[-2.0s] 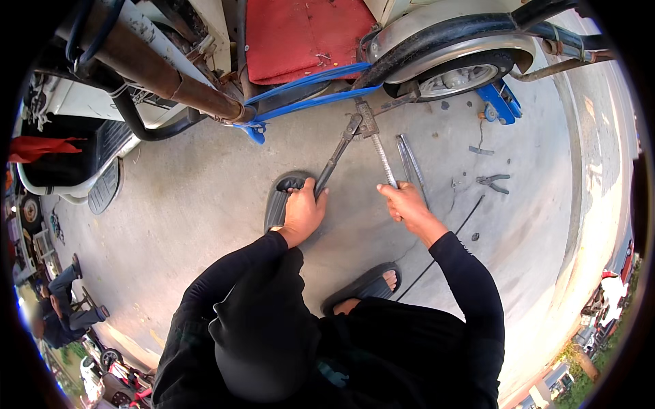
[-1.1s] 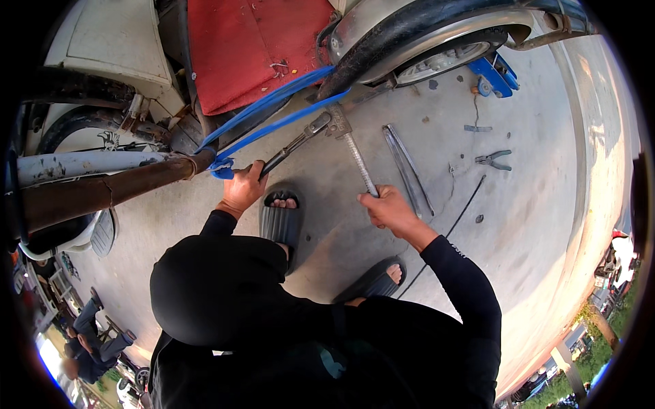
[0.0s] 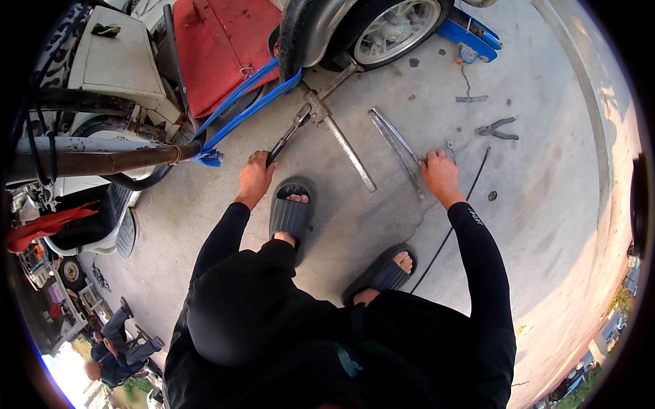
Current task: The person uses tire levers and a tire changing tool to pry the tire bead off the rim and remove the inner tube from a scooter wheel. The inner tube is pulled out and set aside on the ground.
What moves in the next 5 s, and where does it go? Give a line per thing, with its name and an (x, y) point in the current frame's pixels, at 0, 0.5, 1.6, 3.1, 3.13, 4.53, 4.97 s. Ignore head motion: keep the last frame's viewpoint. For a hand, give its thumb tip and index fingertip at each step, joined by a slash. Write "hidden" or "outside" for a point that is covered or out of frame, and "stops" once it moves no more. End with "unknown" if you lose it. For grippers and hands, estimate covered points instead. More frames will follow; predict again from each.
ratcheting bead breaker tool: (316, 109) (326, 111) (360, 168) stops
curved steel tire lever: (403, 139) (415, 133) (323, 95) (335, 120) (333, 119) (317, 121) (350, 127)
left hand: (275, 165)/(268, 157) (281, 174)/(277, 157) (299, 128)/(310, 138) (342, 103)/(325, 109) (340, 99)/(324, 105) (334, 86)/(333, 104) (355, 86)/(362, 103)
right hand: (422, 163)/(431, 160) (435, 153)/(436, 146) (314, 104)/(311, 99) (334, 104)/(322, 103) (333, 103)/(321, 101) (324, 104)/(313, 99) (354, 105)/(341, 105)

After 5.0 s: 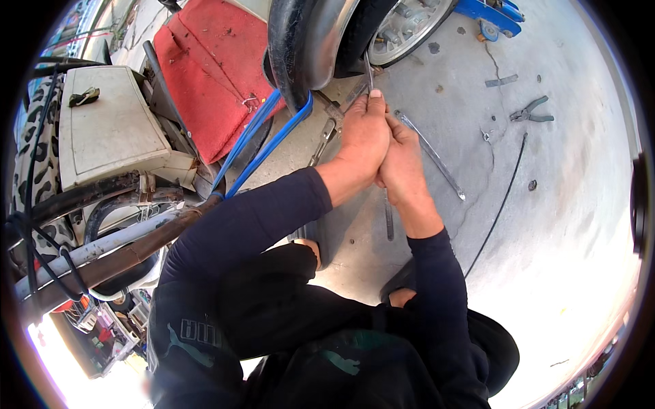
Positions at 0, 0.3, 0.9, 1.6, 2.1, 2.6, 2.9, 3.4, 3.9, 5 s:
curved steel tire lever: (379, 143) (397, 141) (334, 134) (363, 141) (413, 143) (336, 136) (382, 146) (388, 139) (330, 127) (338, 117)
left hand: (375, 91)/(387, 109) (380, 81)/(396, 100) (351, 81)/(359, 104) (372, 93)/(377, 100) (401, 80)/(403, 95) (355, 86)/(363, 87) (386, 95)/(378, 86) (396, 87)/(388, 87) (365, 69)/(362, 69) (383, 51)/(378, 63)
right hand: (379, 115)/(364, 116) (389, 111)/(374, 113) (344, 106)/(325, 102) (373, 95)/(350, 109) (397, 93)/(391, 114) (352, 93)/(326, 102) (385, 97)/(364, 112) (392, 100)/(368, 117) (351, 75)/(332, 80) (352, 60)/(346, 63)

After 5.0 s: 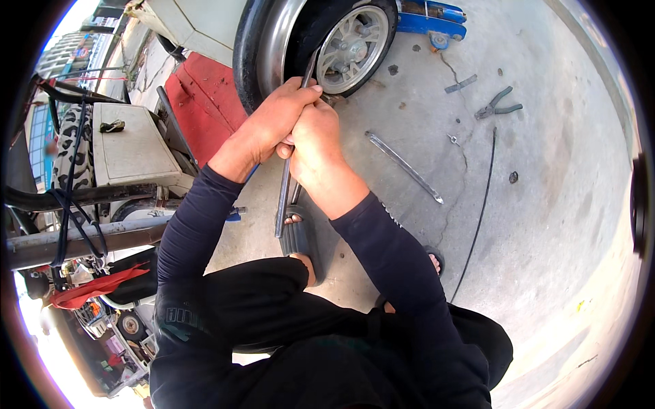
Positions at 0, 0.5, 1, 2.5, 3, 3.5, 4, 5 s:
ratcheting bead breaker tool: (297, 191) (297, 191) (297, 191) (297, 191) (297, 191) (297, 191) (297, 191) (316, 148)
curved steel tire lever: (293, 138) (376, 122) (366, 155) (423, 90) (405, 64) (433, 76) (438, 58) (446, 169)
left hand: (317, 84)/(320, 94) (358, 66)/(356, 76) (353, 117)/(356, 127) (336, 96)/(319, 56) (313, 71)/(268, 68) (303, 64)/(262, 65) (308, 70)/(267, 64) (316, 187)/(330, 201)
right hand: (296, 95)/(291, 98) (353, 86)/(352, 87) (362, 181)/(360, 172) (449, 125)/(446, 104) (437, 93)/(431, 75) (458, 111)/(455, 98) (457, 88)/(458, 82) (350, 181)/(365, 193)

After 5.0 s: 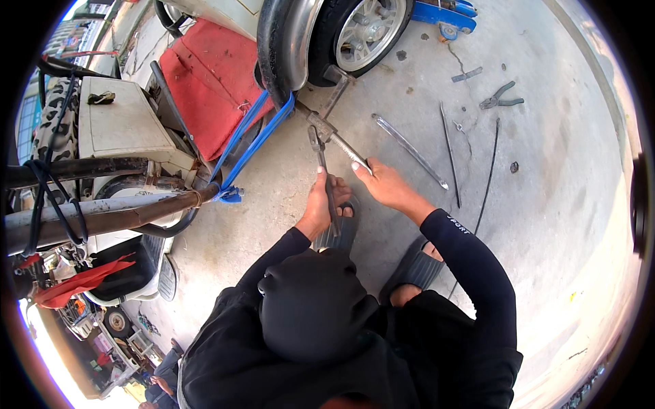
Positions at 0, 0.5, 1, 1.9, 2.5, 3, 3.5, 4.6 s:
ratcheting bead breaker tool: (321, 127) (348, 164) (517, 214) (551, 205) stops
curved steel tire lever: (451, 155) (451, 155) (451, 155) (448, 146) (482, 68) (489, 22) (477, 11) (468, 4)
scooter wheel with black tire: (368, 31) (368, 31) (368, 31) (368, 31) (371, 26) (366, 23) (380, 21) (361, 27)
left hand: (318, 169)/(333, 184) (375, 205)/(380, 216) (413, 223)/(410, 218) (385, 130)/(390, 109) (375, 57)/(340, 22) (341, 34)/outside (354, 15)/outside (348, 52)/(312, 22)
right hand: (358, 162)/(370, 176) (384, 175)/(404, 185) (515, 260)/(517, 274) (447, 192)/(455, 189) (494, 136)/(497, 153) (515, 87)/(506, 93) (492, 62)/(482, 59) (473, 60)/(467, 45)

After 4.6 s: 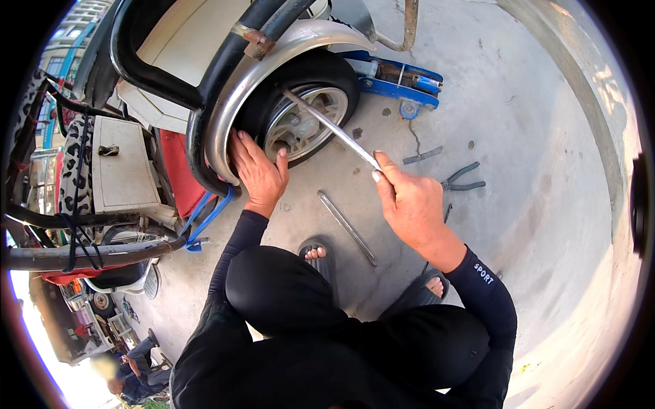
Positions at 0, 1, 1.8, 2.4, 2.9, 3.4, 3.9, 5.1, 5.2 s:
curved steel tire lever: (348, 139) (370, 151) (401, 205) (403, 210) (403, 210) (403, 210) (403, 210) (428, 201) (424, 200)
flat steel tire lever: (347, 226) (347, 226) (347, 226) (342, 218) (353, 157) (349, 112) (307, 100) (270, 197) (269, 199)
left hand: (283, 151)/(249, 129) (285, 97)/(251, 83) (263, 108)/(275, 83) (254, 118)/(282, 86) (264, 123)/(286, 100) (268, 112)/(298, 88) (262, 114)/(295, 85) (277, 198)/(268, 169) (277, 199)/(270, 174)
right hand: (378, 179)/(380, 158) (397, 189)/(399, 169) (439, 235)/(445, 241) (362, 243)/(363, 238) (396, 191)/(389, 167) (410, 142)/(397, 113) (366, 109)/(342, 90) (435, 223)/(439, 220) (432, 222)/(436, 220)

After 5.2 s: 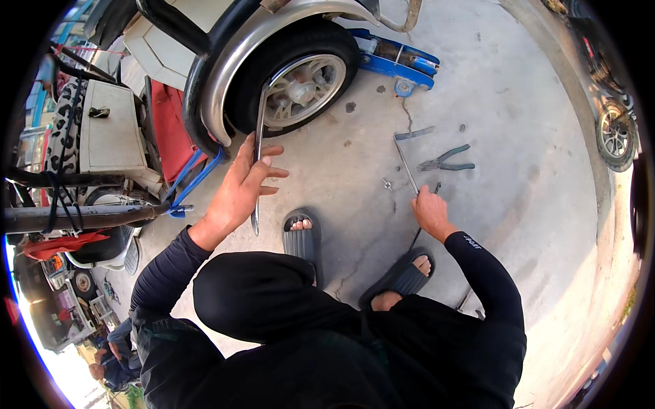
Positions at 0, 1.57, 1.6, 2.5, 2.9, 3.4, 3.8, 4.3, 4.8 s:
curved steel tire lever: (410, 177) (322, 149) (324, 148) (346, 148) (404, 126) (367, 51) (356, 53) (325, 119) (372, 51)
flat steel tire lever: (257, 158) (300, 132) (299, 133) (289, 127) (297, 116) (303, 123) stops
left hand: (266, 157)/(259, 136) (334, 151)/(326, 155) (335, 151)/(326, 155) (314, 132)/(305, 134) (323, 135)/(312, 130) (329, 139)/(324, 137) (329, 140)/(325, 138) (327, 140)/(321, 138) (333, 134)/(327, 130)
right hand: (418, 199)/(422, 197) (343, 178)/(341, 161) (346, 175)/(344, 160) (359, 163)/(359, 151) (425, 145)/(432, 143) (406, 62)/(410, 57) (395, 61)/(389, 50) (329, 150)/(335, 147) (416, 45)/(415, 41)

